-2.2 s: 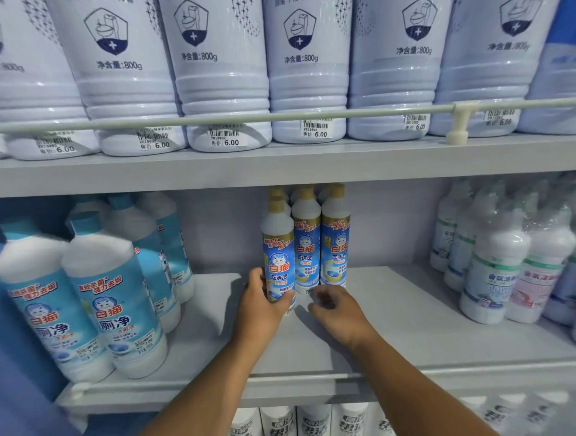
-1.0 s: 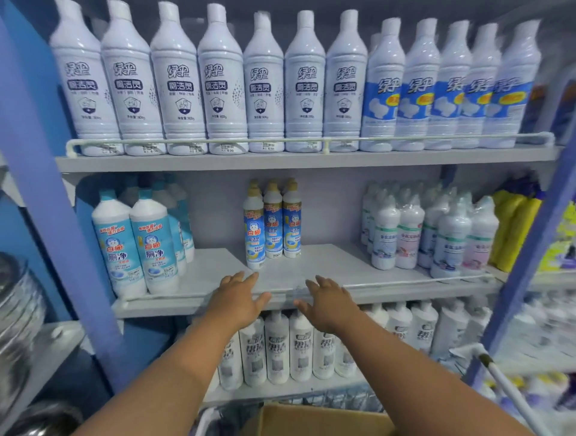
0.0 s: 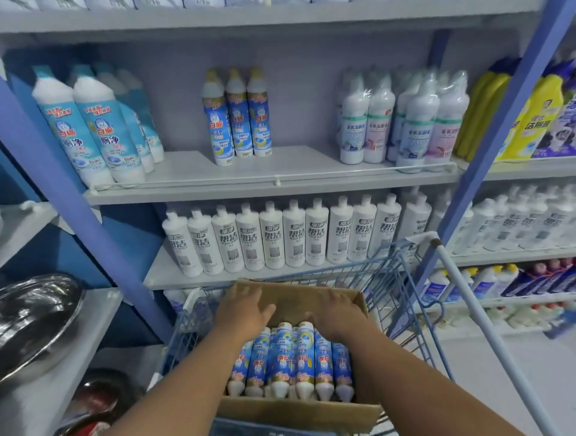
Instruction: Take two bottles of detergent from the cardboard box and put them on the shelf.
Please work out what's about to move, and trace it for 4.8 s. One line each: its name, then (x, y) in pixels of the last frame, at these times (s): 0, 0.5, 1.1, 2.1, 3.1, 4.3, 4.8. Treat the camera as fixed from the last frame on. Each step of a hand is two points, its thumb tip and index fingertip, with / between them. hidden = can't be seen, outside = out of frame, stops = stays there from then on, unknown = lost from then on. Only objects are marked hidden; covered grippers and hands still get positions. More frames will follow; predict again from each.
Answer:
blue-label detergent bottle with gold cap: (283, 359) (283, 359) (282, 354) (277, 348) (249, 274) (222, 165) (220, 157)
blue-label detergent bottle with gold cap: (305, 359) (305, 359) (303, 351) (296, 343) (282, 275) (246, 167) (244, 156)
left hand: (276, 302)/(258, 285) (273, 341)/(259, 347) (289, 366)/(275, 378) (282, 343)/(269, 368) (251, 279)/(253, 298) (220, 157)/(222, 162) (228, 184)/(226, 153)
right hand: (307, 311)/(319, 290) (297, 352)/(314, 345) (299, 364)/(299, 379) (293, 349)/(301, 364) (283, 288)/(277, 303) (238, 159)/(254, 173) (232, 186)/(246, 150)

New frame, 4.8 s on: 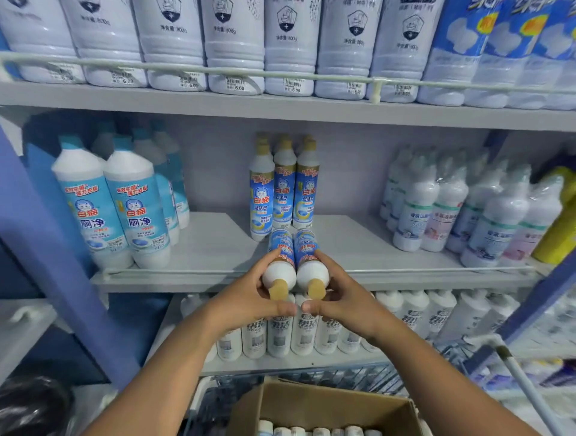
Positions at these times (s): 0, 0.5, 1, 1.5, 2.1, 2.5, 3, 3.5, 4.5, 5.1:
blue-label detergent bottle with gold cap: (280, 259) (279, 244) (282, 214) (284, 207) (282, 205) (283, 205) (285, 205) (285, 203) (285, 198) (284, 194)
blue-label detergent bottle with gold cap: (309, 259) (316, 245) (309, 213) (309, 211) (310, 208) (312, 206) (312, 206) (311, 205) (309, 197) (309, 196)
left hand: (301, 312)/(284, 250) (296, 251)/(284, 224) (293, 161)/(279, 199) (295, 177)/(280, 198) (296, 240)/(274, 212) (293, 242)/(279, 227) (292, 244)/(279, 232) (295, 238)/(280, 228) (292, 228)/(273, 223) (289, 220)/(270, 220)
right hand: (300, 306)/(311, 251) (304, 260)/(309, 230) (305, 164)/(312, 198) (307, 159)/(307, 184) (292, 239)/(306, 221) (298, 237)/(310, 220) (299, 239)/(310, 218) (299, 235)/(309, 220) (300, 230)/(312, 222) (302, 227)/(311, 220)

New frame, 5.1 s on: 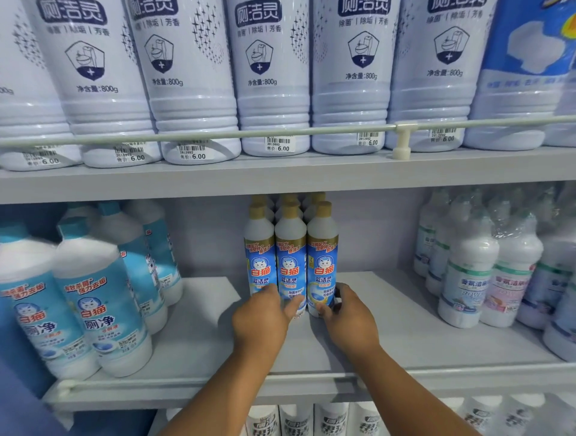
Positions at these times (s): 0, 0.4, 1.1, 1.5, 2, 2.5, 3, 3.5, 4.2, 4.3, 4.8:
left hand: (297, 294)/(274, 294) (271, 303)/(261, 288) (269, 303)/(261, 287) (261, 309)/(254, 298) (294, 430)/(274, 371) outside outside outside outside outside outside
right hand: (316, 300)/(327, 289) (315, 298)/(325, 282) (316, 300)/(325, 288) (314, 315)/(329, 309) outside/(392, 379) outside outside outside outside outside outside

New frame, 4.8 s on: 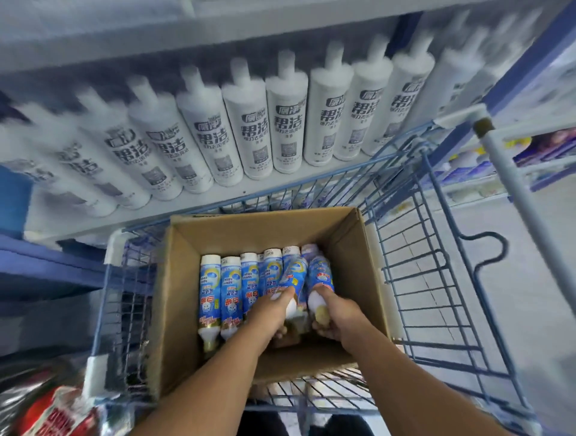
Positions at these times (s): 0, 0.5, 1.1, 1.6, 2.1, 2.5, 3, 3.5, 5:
blue-label detergent bottle with gold cap: (292, 286) (253, 306) outside outside outside outside hidden outside outside
blue-label detergent bottle with gold cap: (320, 286) (298, 294) (116, 138) outside outside outside hidden outside outside
left hand: (292, 283)/(287, 305) (256, 311)/(258, 334) outside outside outside outside unknown
right hand: (313, 285)/(315, 304) (295, 310)/(292, 328) (96, 189)/(125, 253) outside outside outside unknown

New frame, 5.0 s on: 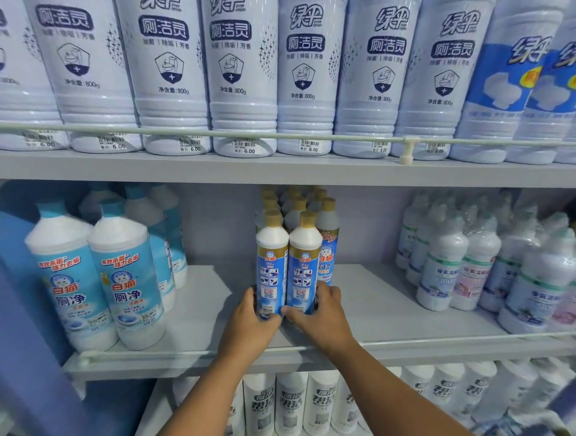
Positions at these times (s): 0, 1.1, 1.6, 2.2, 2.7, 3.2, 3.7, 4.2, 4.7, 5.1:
left hand: (282, 312)/(269, 292) (276, 310)/(266, 292) (277, 309)/(267, 294) (279, 310)/(268, 295) (270, 325)/(254, 301) (331, 423)/(302, 368) outside outside outside outside
right hand: (283, 306)/(304, 281) (288, 305)/(303, 283) (290, 301)/(301, 284) (289, 302)/(299, 287) (300, 325)/(319, 305) outside/(395, 387) outside outside outside outside

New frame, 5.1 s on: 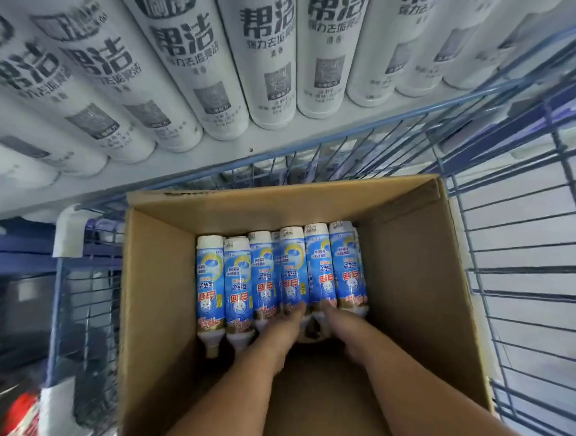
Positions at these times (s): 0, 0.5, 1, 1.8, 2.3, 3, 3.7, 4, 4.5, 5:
blue-label detergent bottle with gold cap: (293, 274) (292, 279) (290, 298) hidden hidden hidden hidden hidden hidden hidden
blue-label detergent bottle with gold cap: (320, 271) (320, 277) (329, 310) (432, 417) hidden hidden hidden hidden hidden hidden
right hand: (321, 305)/(350, 307) (314, 295)/(323, 303) (325, 315)/(338, 322) unknown

